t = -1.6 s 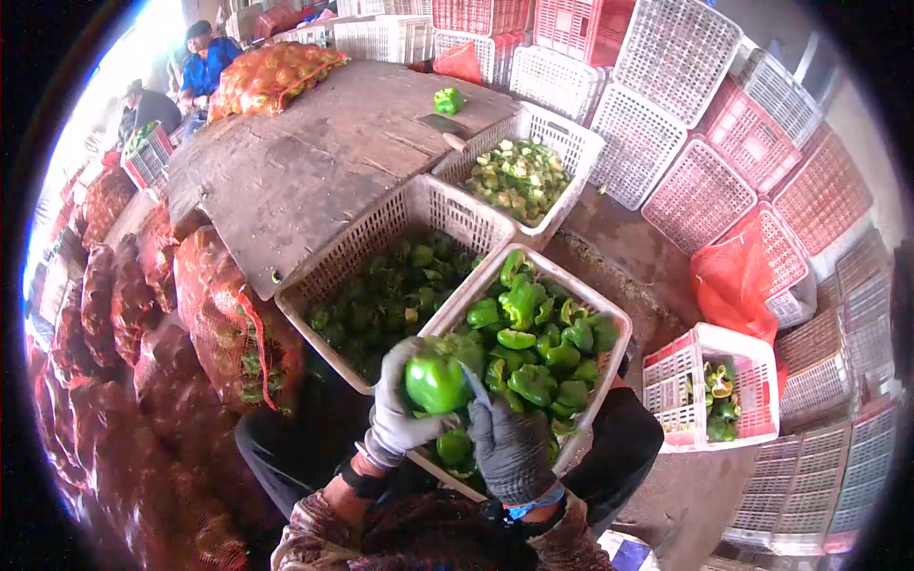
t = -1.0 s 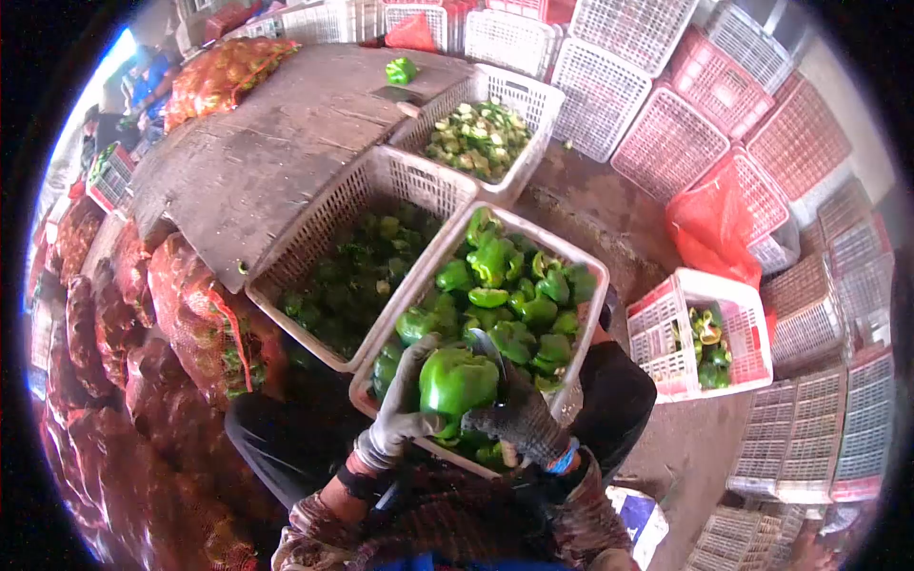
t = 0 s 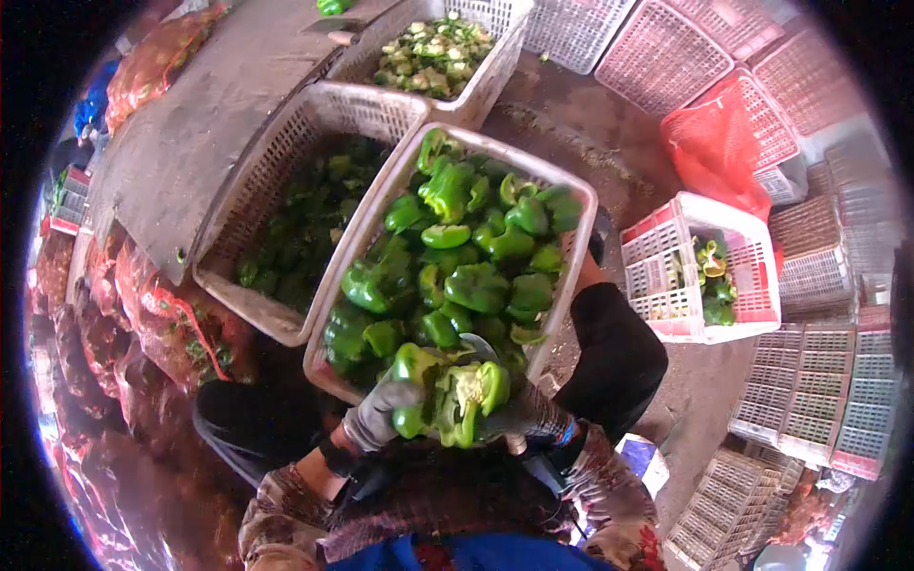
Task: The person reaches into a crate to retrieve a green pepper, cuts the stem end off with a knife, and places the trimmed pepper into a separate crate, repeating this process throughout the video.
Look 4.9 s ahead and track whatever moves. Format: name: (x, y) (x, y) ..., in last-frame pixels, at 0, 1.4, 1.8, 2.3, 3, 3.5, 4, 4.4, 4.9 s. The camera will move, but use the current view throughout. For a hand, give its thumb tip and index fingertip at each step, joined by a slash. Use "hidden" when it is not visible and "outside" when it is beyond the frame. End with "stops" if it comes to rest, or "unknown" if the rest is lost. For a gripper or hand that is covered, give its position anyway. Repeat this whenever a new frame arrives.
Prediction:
small curved knife: (486, 354) (541, 304) (530, 322) (479, 140) (444, 140) (449, 144) (453, 147) (466, 126) (462, 307)
green bell pepper: (450, 395) (446, 310) (479, 316) (449, 172) hidden hidden hidden hidden hidden
green bell pepper: hidden hidden hidden hidden hidden hidden hidden (315, 196) (393, 314)
left hand: (417, 390)/(443, 357) (437, 332)/(451, 300) (451, 346)/(445, 306) (328, 240)/(355, 229) (357, 63)/(361, 61) (300, 212)/(303, 207) (380, 216)/(384, 190) (313, 196)/(319, 178) (389, 357)/(350, 274)
right hand: (480, 430)/(464, 347) (501, 327)/(517, 277) (468, 326)/(508, 279) (453, 144)/(481, 145) (431, 154)/(448, 140) (440, 89)/(441, 72) (442, 148)/(455, 156) (455, 138)/(457, 128) (424, 322)/(441, 280)

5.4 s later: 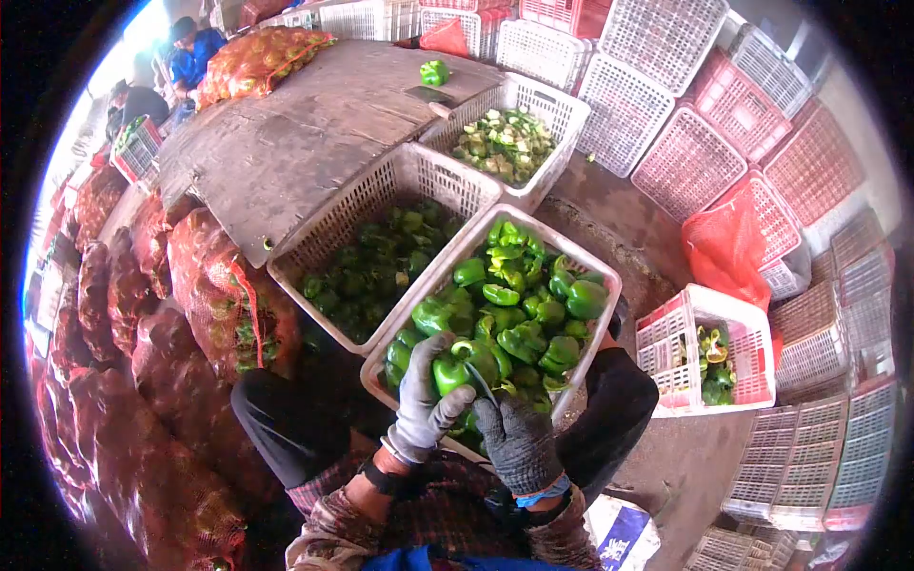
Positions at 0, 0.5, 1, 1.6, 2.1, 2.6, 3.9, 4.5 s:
small curved knife: (486, 390) (507, 389) (488, 414) (514, 376) (500, 400) (489, 409) (502, 329) (489, 364)
green bell pepper: (463, 370) (441, 353) (475, 436) (493, 390) (487, 410) (478, 426) hidden hidden
left hand: (475, 394)/(446, 338) (426, 358)/(419, 312) (484, 458)/(476, 412) (458, 392)/(450, 354) (485, 415)/(488, 393) (476, 429)/(480, 410) (349, 216)/(353, 213) (384, 284)/(392, 265)
right hand: (481, 407)/(490, 400) (471, 416)/(487, 383) (463, 466)/(468, 412) (476, 413)/(500, 363) (481, 433)/(496, 376) (472, 445)/(476, 398) (482, 333)/(486, 321) (471, 360)/(478, 352)

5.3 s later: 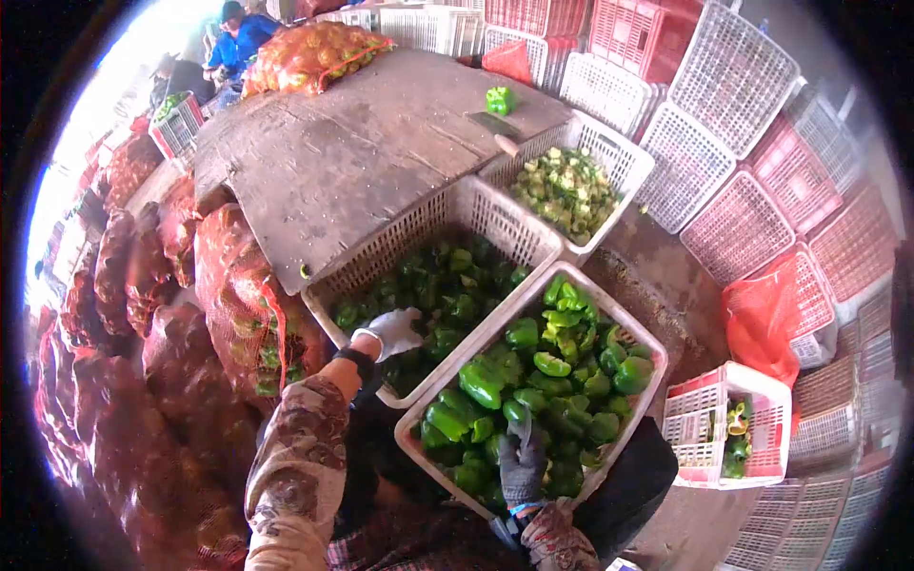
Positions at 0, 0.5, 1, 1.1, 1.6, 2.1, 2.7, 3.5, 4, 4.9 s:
small curved knife: (526, 434) (523, 432) (514, 443) (531, 466) (580, 496) (519, 521) (556, 500) (604, 385) (546, 478) (561, 454)
green bell pepper: hidden hidden (465, 448) (486, 478) (497, 485) (502, 482) (515, 503) (508, 464) (515, 524) (548, 470)
left hand: (418, 343)/(417, 315) (443, 339)/(453, 319) (465, 497)/(434, 386) (480, 533)/(457, 420) (502, 506)/(480, 451) (502, 508)/(465, 449) (515, 521)/(512, 475) (495, 464)/(506, 426) (509, 538)/(523, 494) (559, 484)/(562, 454)
right hand: (506, 440)/(513, 429) (507, 433)/(512, 422) (471, 476)/(514, 419) (472, 506)/(522, 440) (524, 525)/(556, 491) (504, 535)/(512, 517) (506, 524)/(549, 475) (585, 399)/(606, 366) (528, 512)/(527, 488) (541, 488)/(542, 467)

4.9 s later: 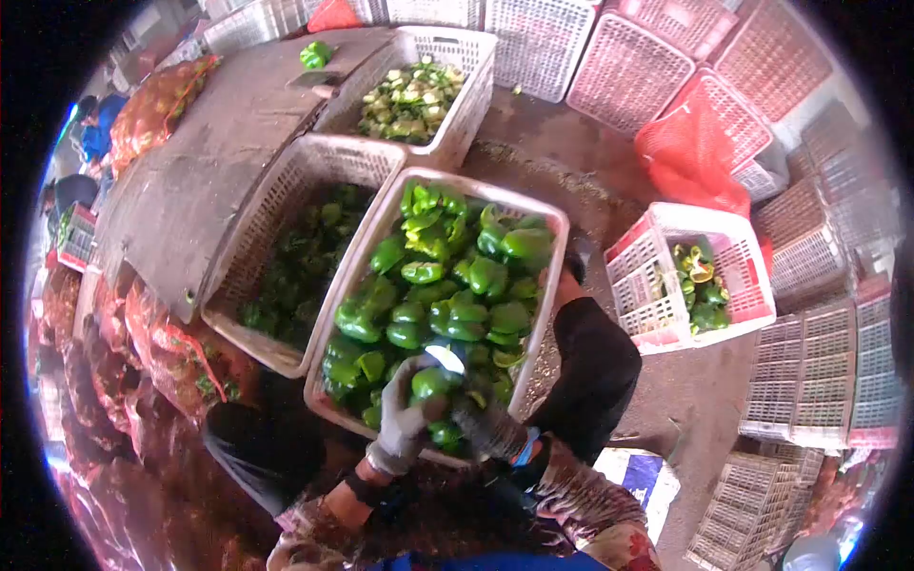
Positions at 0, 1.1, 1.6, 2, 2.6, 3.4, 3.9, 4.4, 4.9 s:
small curved knife: (454, 367) (593, 306) (436, 192) (430, 301) (424, 292) (417, 437) (417, 433) (418, 419) (433, 402)
green bell pepper: hidden hidden hidden hidden (286, 280) (365, 429) (302, 385) (391, 444) (432, 477)
left hand: (438, 404)/(438, 368) (534, 226)/(526, 191) (275, 238)/(276, 231) (356, 265)/(358, 244) (295, 317)/(272, 253) (381, 450)/(328, 396) (275, 413)/(290, 360) (409, 479)/(382, 415) (435, 502)/(427, 456)
right hand: (443, 412)/(442, 387) (562, 302)/(558, 302) (411, 182)/(421, 181) (418, 308)/(424, 301) (407, 310)/(417, 302) (405, 457)/(412, 448) (414, 458)/(416, 432) (394, 482)/(401, 411) (436, 510)/(428, 457)

